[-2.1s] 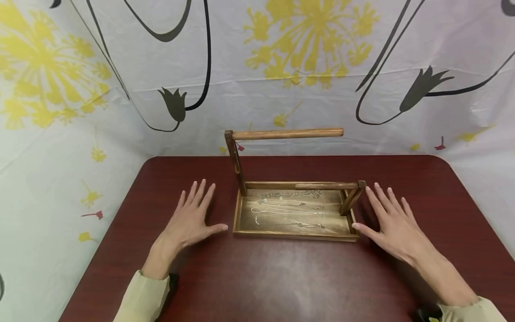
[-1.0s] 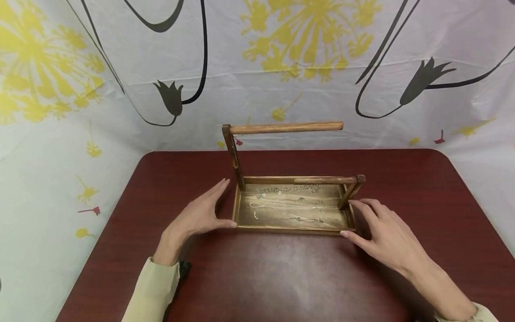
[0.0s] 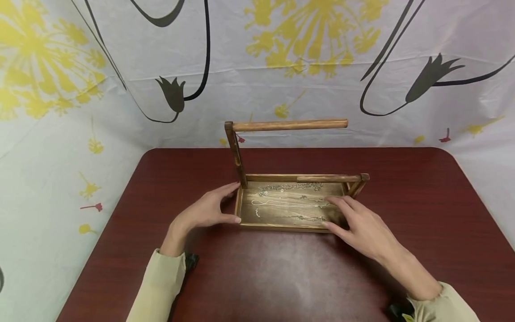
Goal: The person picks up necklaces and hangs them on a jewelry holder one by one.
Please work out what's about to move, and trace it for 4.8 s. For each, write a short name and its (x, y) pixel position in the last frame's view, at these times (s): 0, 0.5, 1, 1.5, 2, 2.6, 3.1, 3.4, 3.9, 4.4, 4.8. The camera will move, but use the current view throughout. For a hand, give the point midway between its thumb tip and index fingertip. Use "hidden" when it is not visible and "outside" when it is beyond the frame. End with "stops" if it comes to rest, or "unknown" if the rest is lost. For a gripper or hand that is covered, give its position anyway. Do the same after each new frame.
right hand: (330, 211) (322, 209) (313, 213) (309, 213) (306, 215) (304, 216) (304, 216) (304, 218) (304, 215) (304, 208) (304, 206)

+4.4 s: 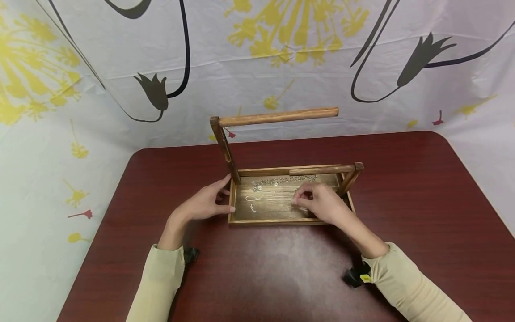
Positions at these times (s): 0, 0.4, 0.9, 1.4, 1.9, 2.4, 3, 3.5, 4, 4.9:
thin silver necklace with curved pendant: (284, 206) (284, 204) (285, 202) (286, 199) (288, 197) (294, 200) (294, 201) (298, 199) (310, 198) (336, 188)
right hand: (299, 203) (299, 200) (297, 197) (298, 195) (298, 195) (302, 189) (305, 190) (311, 187) (323, 182) (352, 177)

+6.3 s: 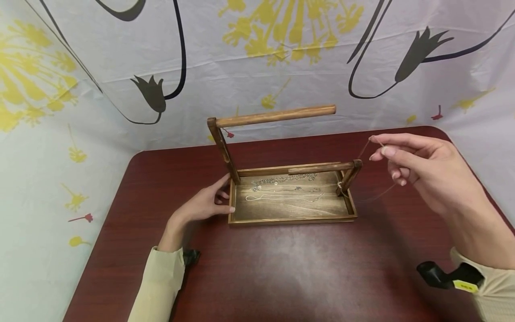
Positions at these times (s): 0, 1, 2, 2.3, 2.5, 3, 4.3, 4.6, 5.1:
thin silver necklace with curved pendant: (362, 161) (375, 149) (363, 143) (359, 140) (358, 139) (349, 133) (321, 133) (316, 133) (305, 133)
right hand: (384, 146) (399, 129) (379, 116) (372, 112) (369, 108) (358, 98) (326, 97) (320, 98) (306, 100)

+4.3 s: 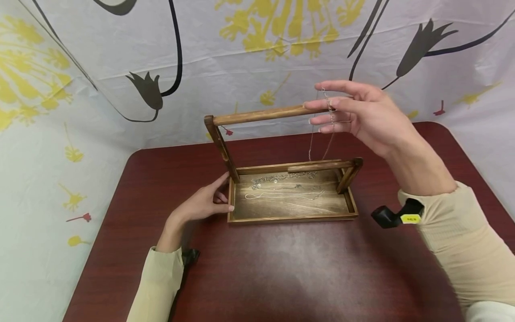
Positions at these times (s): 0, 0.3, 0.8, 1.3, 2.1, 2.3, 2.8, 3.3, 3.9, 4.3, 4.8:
thin silver necklace with curved pendant: (321, 131) (315, 131) (304, 131) (287, 131) (269, 134) (266, 137) (257, 140) (247, 140) (236, 145) (242, 150) (237, 151)
right hand: (326, 93) (320, 95) (305, 96) (288, 99) (268, 104) (263, 108) (248, 114) (238, 114) (229, 120) (230, 123) (231, 125)

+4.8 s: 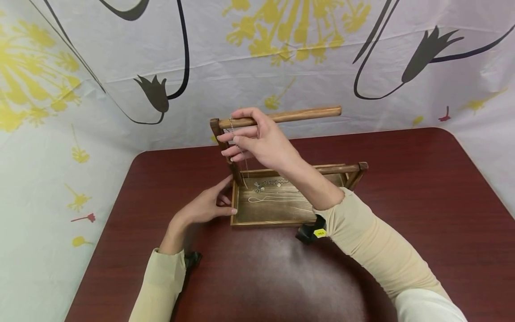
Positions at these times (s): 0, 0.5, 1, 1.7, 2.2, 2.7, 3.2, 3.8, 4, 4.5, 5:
right hand: (236, 128) (240, 126) (249, 128) (267, 131) (288, 135) (301, 145) (309, 148) (322, 161) (323, 162) (321, 180) (322, 187)

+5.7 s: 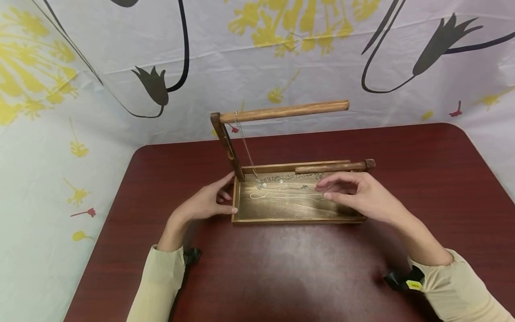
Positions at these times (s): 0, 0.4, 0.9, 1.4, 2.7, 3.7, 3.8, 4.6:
right hand: (326, 191) (325, 193) (322, 195) (318, 197) (312, 197) (315, 197) (314, 197) (310, 195)

